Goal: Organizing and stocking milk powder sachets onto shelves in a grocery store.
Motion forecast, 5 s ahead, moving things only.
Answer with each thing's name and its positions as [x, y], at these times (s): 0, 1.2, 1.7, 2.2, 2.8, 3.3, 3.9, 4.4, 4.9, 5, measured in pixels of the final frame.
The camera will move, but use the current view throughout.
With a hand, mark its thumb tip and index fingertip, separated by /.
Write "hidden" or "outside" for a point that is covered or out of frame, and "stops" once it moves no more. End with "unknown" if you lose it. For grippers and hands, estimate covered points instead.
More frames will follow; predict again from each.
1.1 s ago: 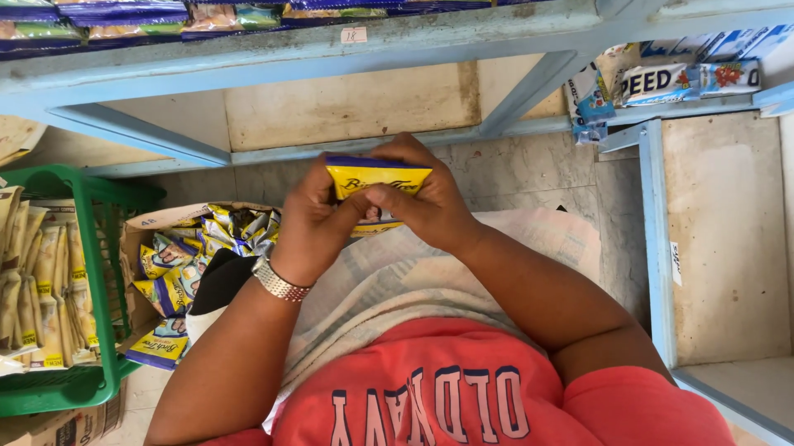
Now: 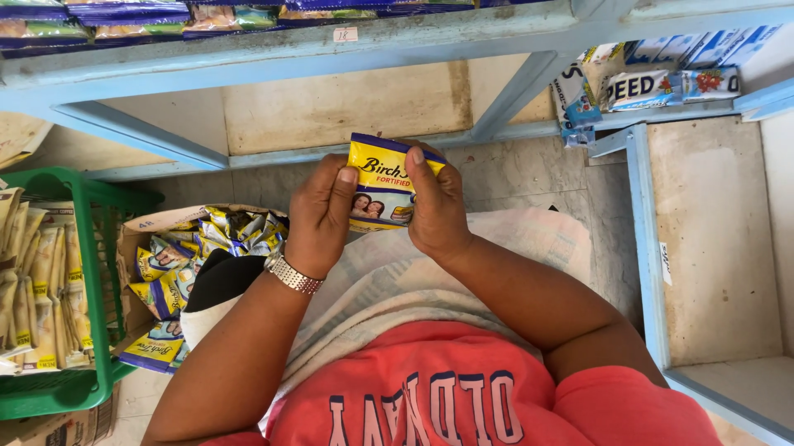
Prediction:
yellow Birch Tree twin sachet strip: [385, 188] [401, 180] [416, 153] [401, 171] [302, 167] [288, 167] [324, 169] [351, 172] [377, 162] [394, 152]
left hand: [354, 169]/[360, 170] [373, 197]/[374, 196] [391, 213]/[392, 182] [371, 219]/[370, 184] [282, 155]/[283, 135] [251, 151]/[254, 126] [304, 163]/[307, 145] [338, 182]/[335, 161] [365, 186]/[357, 161] [371, 194]/[363, 166]
right hand: [417, 153]/[392, 158] [494, 116]/[442, 88] [439, 131]/[425, 120] [410, 167]/[395, 159] [348, 217]/[339, 196] [345, 238]/[334, 211] [371, 199]/[360, 173] [383, 193]/[382, 187] [411, 170]/[411, 171] [427, 158]/[422, 155]

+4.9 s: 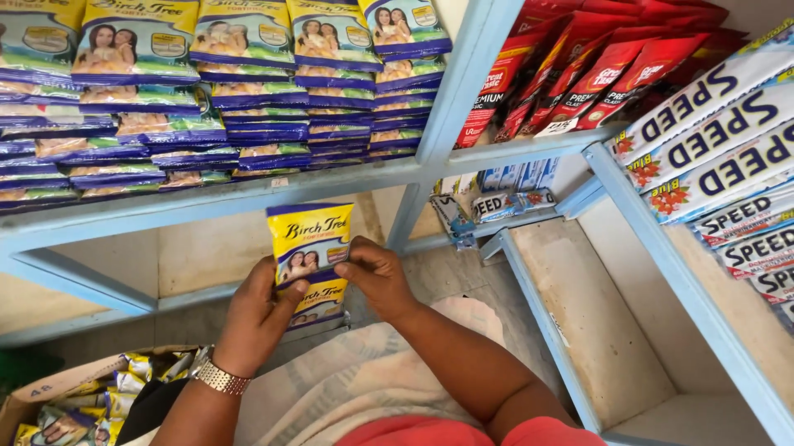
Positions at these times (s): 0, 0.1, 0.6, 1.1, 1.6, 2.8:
yellow Birch Tree twin sachet strip: [313, 264] [325, 255] [338, 238] [319, 208] [290, 169] outside
left hand: [305, 283]/[297, 266] [311, 289]/[302, 269] [313, 293]/[308, 274] [268, 276]/[265, 247] [246, 256]/[246, 237] [305, 30]/[309, 18]
right hand: [340, 267]/[340, 268] [351, 257]/[347, 255] [365, 243]/[361, 238] [351, 217]/[347, 216] [329, 167]/[327, 168] outside

